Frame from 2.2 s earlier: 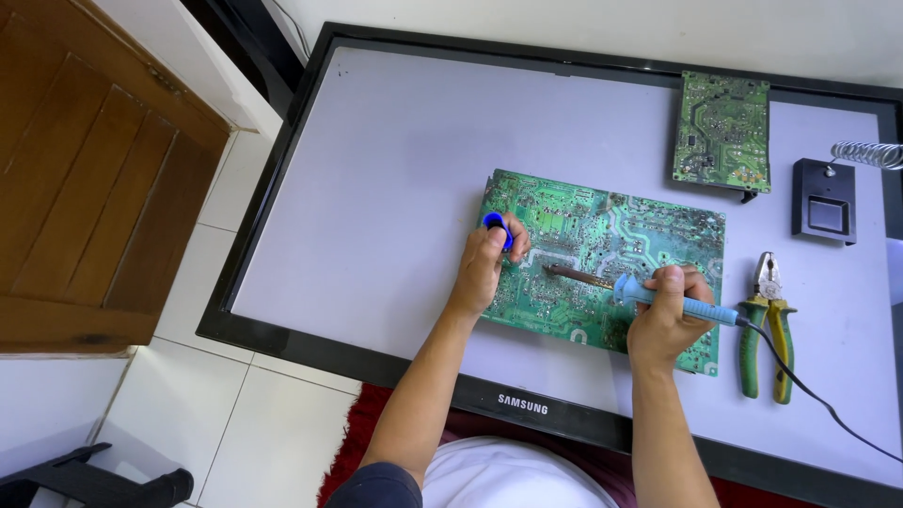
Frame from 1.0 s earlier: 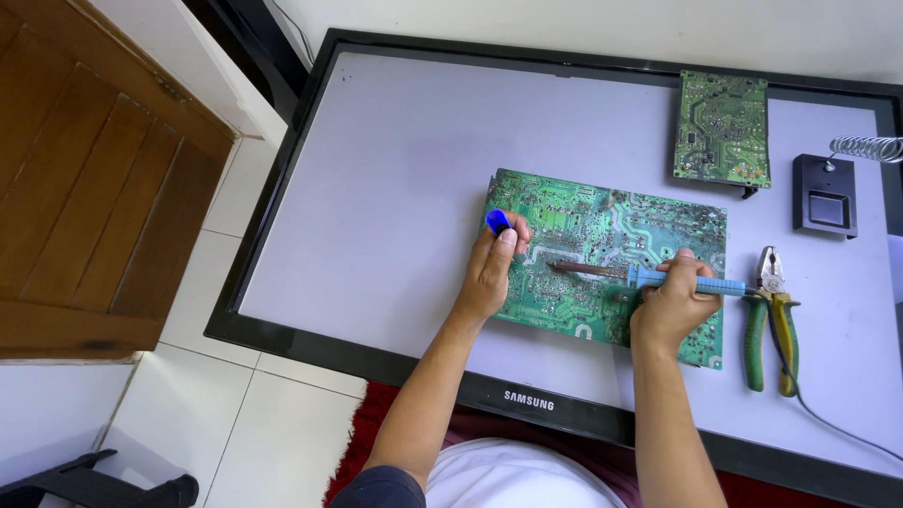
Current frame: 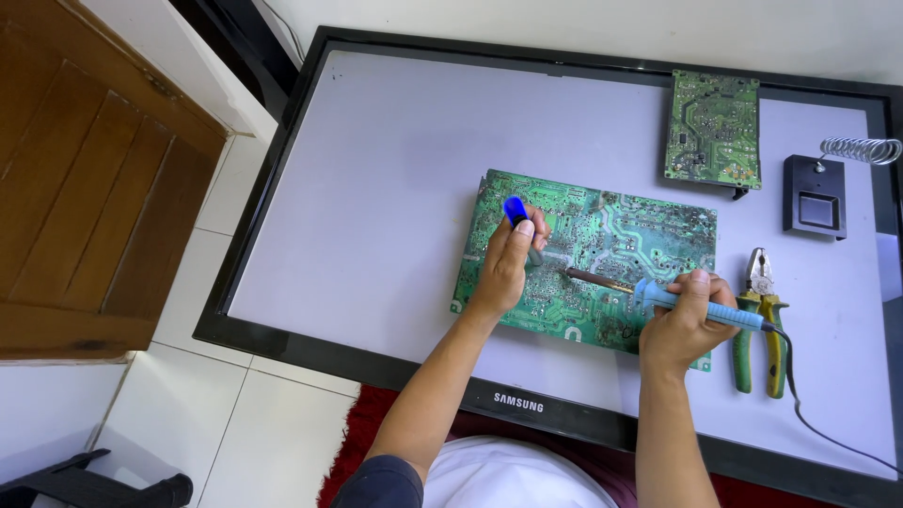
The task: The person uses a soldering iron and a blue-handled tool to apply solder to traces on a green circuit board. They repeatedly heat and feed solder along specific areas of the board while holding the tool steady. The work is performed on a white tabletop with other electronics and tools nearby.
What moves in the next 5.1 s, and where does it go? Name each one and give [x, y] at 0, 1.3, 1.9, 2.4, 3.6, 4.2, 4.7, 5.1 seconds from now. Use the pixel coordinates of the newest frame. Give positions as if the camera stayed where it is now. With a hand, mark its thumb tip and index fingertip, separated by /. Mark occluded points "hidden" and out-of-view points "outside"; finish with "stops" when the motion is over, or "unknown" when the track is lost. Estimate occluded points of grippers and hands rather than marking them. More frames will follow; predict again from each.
light blue soldering iron: [660, 295] [664, 295] [639, 257] [635, 267] [632, 280] [638, 284] [650, 285] [655, 283]
blue desoldering pump: [523, 229] [530, 226] [492, 237] [504, 228] [492, 227] [503, 228] [528, 224] [517, 228]
left hand: [526, 224]/[543, 233] [557, 228]/[556, 228] [488, 223]/[509, 259] [508, 226]/[528, 236] [496, 225]/[517, 228] [503, 218]/[525, 223] [541, 231]/[556, 214] [541, 228]/[542, 220]
right hand: [704, 269]/[683, 298] [707, 274]/[689, 296] [681, 221]/[651, 248] [661, 238]/[653, 264] [664, 247]/[649, 278] [670, 252]/[657, 282] [684, 253]/[674, 283] [692, 252]/[678, 279]

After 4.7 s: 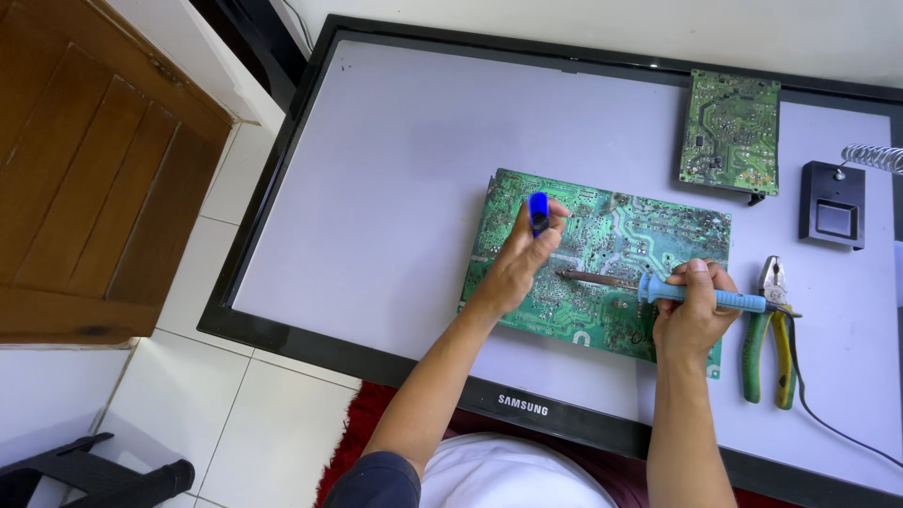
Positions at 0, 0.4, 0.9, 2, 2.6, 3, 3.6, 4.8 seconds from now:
light blue soldering iron: [660, 289] [665, 288] [670, 277] [675, 273] [676, 272] [676, 273] [684, 273] [671, 267]
blue desoldering pump: [540, 226] [528, 229] [506, 236] [531, 231] [550, 209] [561, 205] [598, 210] [534, 214]
left hand: [554, 233]/[569, 216] [553, 230]/[554, 222] [502, 222]/[525, 255] [540, 234]/[551, 246] [558, 202]/[571, 216] [571, 199]/[586, 212] [632, 239]/[618, 218] [543, 217]/[558, 228]
right hand: [697, 259]/[686, 289] [705, 257]/[689, 285] [740, 265]/[685, 273] [695, 258]/[715, 276] [702, 257]/[718, 275] [701, 256]/[723, 270] [714, 262]/[735, 278] [689, 258]/[715, 270]

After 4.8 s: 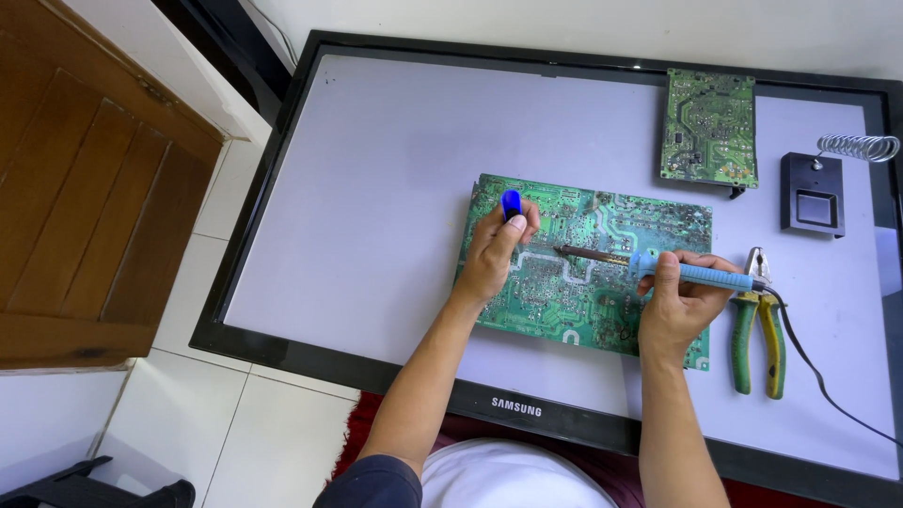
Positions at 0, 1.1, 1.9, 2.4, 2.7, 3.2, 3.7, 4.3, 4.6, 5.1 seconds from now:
light blue soldering iron: [652, 264] [654, 265] [648, 264] [640, 236] [652, 262] [684, 272] [681, 269] [674, 264] [657, 263] [646, 261]
blue desoldering pump: [514, 217] [522, 209] [535, 205] [540, 204] [544, 206] [550, 213] [520, 223] [520, 221] [502, 219] [487, 207]
left hand: [522, 220]/[538, 230] [552, 211]/[545, 203] [561, 207]/[556, 198] [563, 204]/[561, 197] [569, 207]/[568, 199] [579, 216]/[576, 214] [503, 213]/[534, 244] [528, 219]/[541, 235] [501, 215]/[524, 228] [503, 201]/[500, 188]
right hand: [669, 254]/[695, 265] [671, 256]/[699, 269] [666, 248]/[695, 265] [646, 214]/[678, 222] [668, 244]/[694, 257] [711, 254]/[731, 269] [709, 251]/[726, 263] [705, 252]/[719, 264] [678, 251]/[694, 259] [662, 251]/[683, 257]

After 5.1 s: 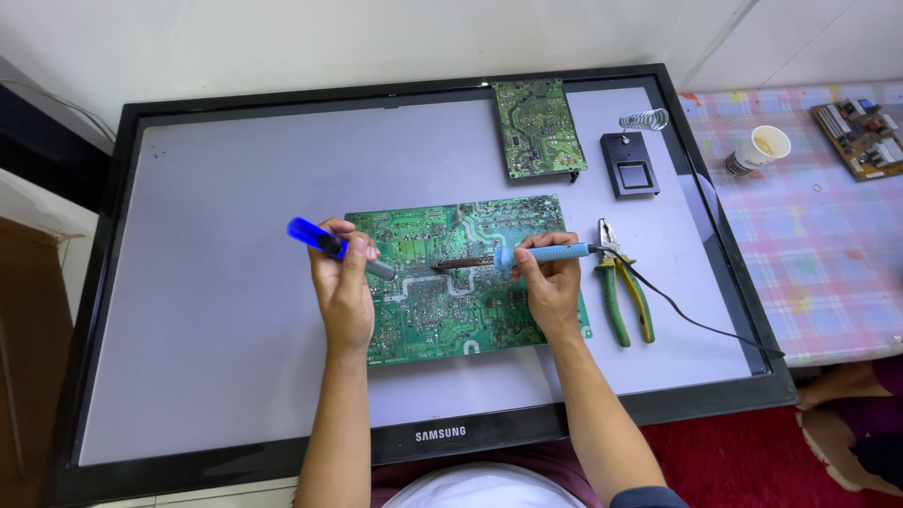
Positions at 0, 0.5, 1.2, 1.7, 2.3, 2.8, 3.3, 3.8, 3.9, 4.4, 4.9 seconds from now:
light blue soldering iron: [511, 258] [512, 255] [534, 254] [536, 253] [510, 258] [506, 258] [508, 258] stops
blue desoldering pump: [341, 250] [395, 235] [412, 232] [395, 232] [333, 254] [345, 243] [350, 241] [379, 237] [382, 237] [394, 238] [378, 247]
left hand: [355, 241]/[351, 228] [412, 222]/[413, 219] [415, 222]/[439, 244] [412, 226]/[414, 215] [301, 241]/[353, 253] [346, 232]/[368, 233] [352, 233]/[370, 222] [398, 227]/[390, 213] [400, 228]/[392, 214] [414, 228]/[409, 220] [372, 231]/[402, 253]
right hand: [521, 246]/[540, 246] [524, 243]/[541, 243] [547, 239]/[565, 241] [553, 237]/[568, 240] [520, 245]/[537, 244] [515, 248]/[532, 244] [516, 248]/[535, 244] [519, 247]/[538, 243] [526, 244]/[543, 242] [530, 244]/[547, 244] [522, 247]/[541, 244]

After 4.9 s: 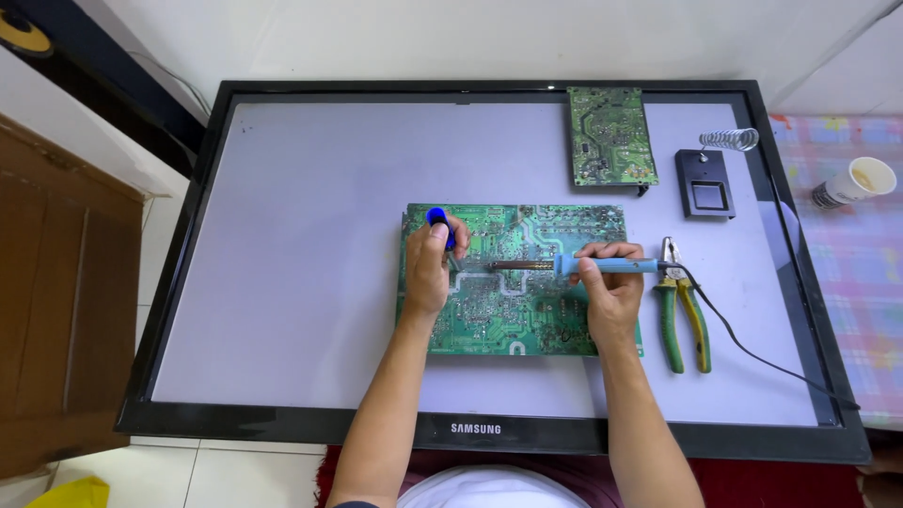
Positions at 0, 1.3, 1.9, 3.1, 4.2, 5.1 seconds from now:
blue desoldering pump: [444, 237] [467, 227] [426, 239] [427, 227] [467, 229] [438, 243]
left hand: [442, 222]/[466, 246] [491, 225]/[489, 217] [400, 225]/[445, 246] [428, 216]/[447, 229] [494, 234]/[492, 225] [430, 229]/[459, 255]
right hand: [584, 255]/[604, 254] [589, 252]/[606, 254] [574, 255]/[591, 253] [574, 253]/[587, 251] [594, 250]/[608, 254] [570, 258]/[585, 257]

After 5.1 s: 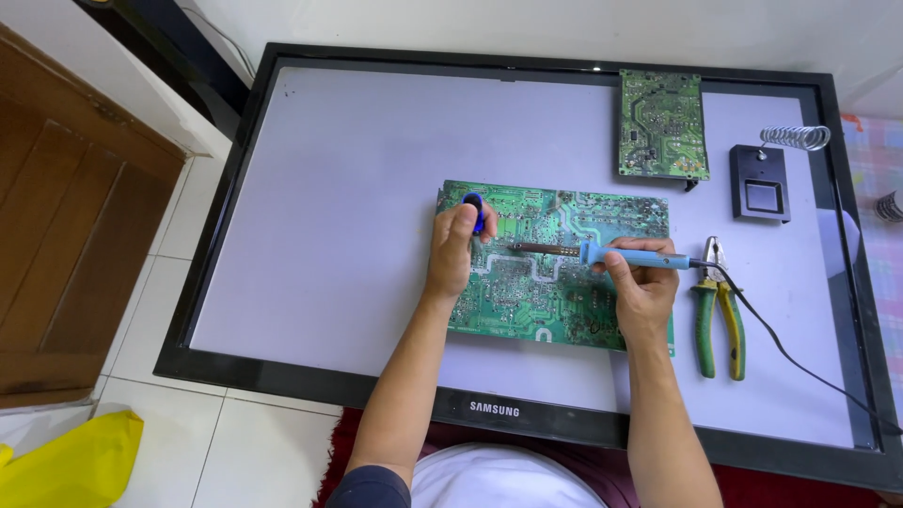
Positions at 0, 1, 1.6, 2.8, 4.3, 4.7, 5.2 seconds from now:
blue desoldering pump: [476, 220] [471, 213] [492, 215] [458, 226] [476, 209] [477, 208] [494, 208]
left hand: [470, 205]/[495, 234] [470, 204]/[493, 215] [499, 207]/[513, 211] [440, 210]/[467, 236] [471, 200]/[498, 212] [472, 200]/[500, 212] [503, 212]/[518, 215]
right hand: [609, 248]/[625, 248] [607, 249]/[620, 245] [621, 248]/[630, 247] [602, 262]/[605, 255] [599, 258]/[608, 248] [596, 256]/[607, 248] [616, 251]/[623, 249]

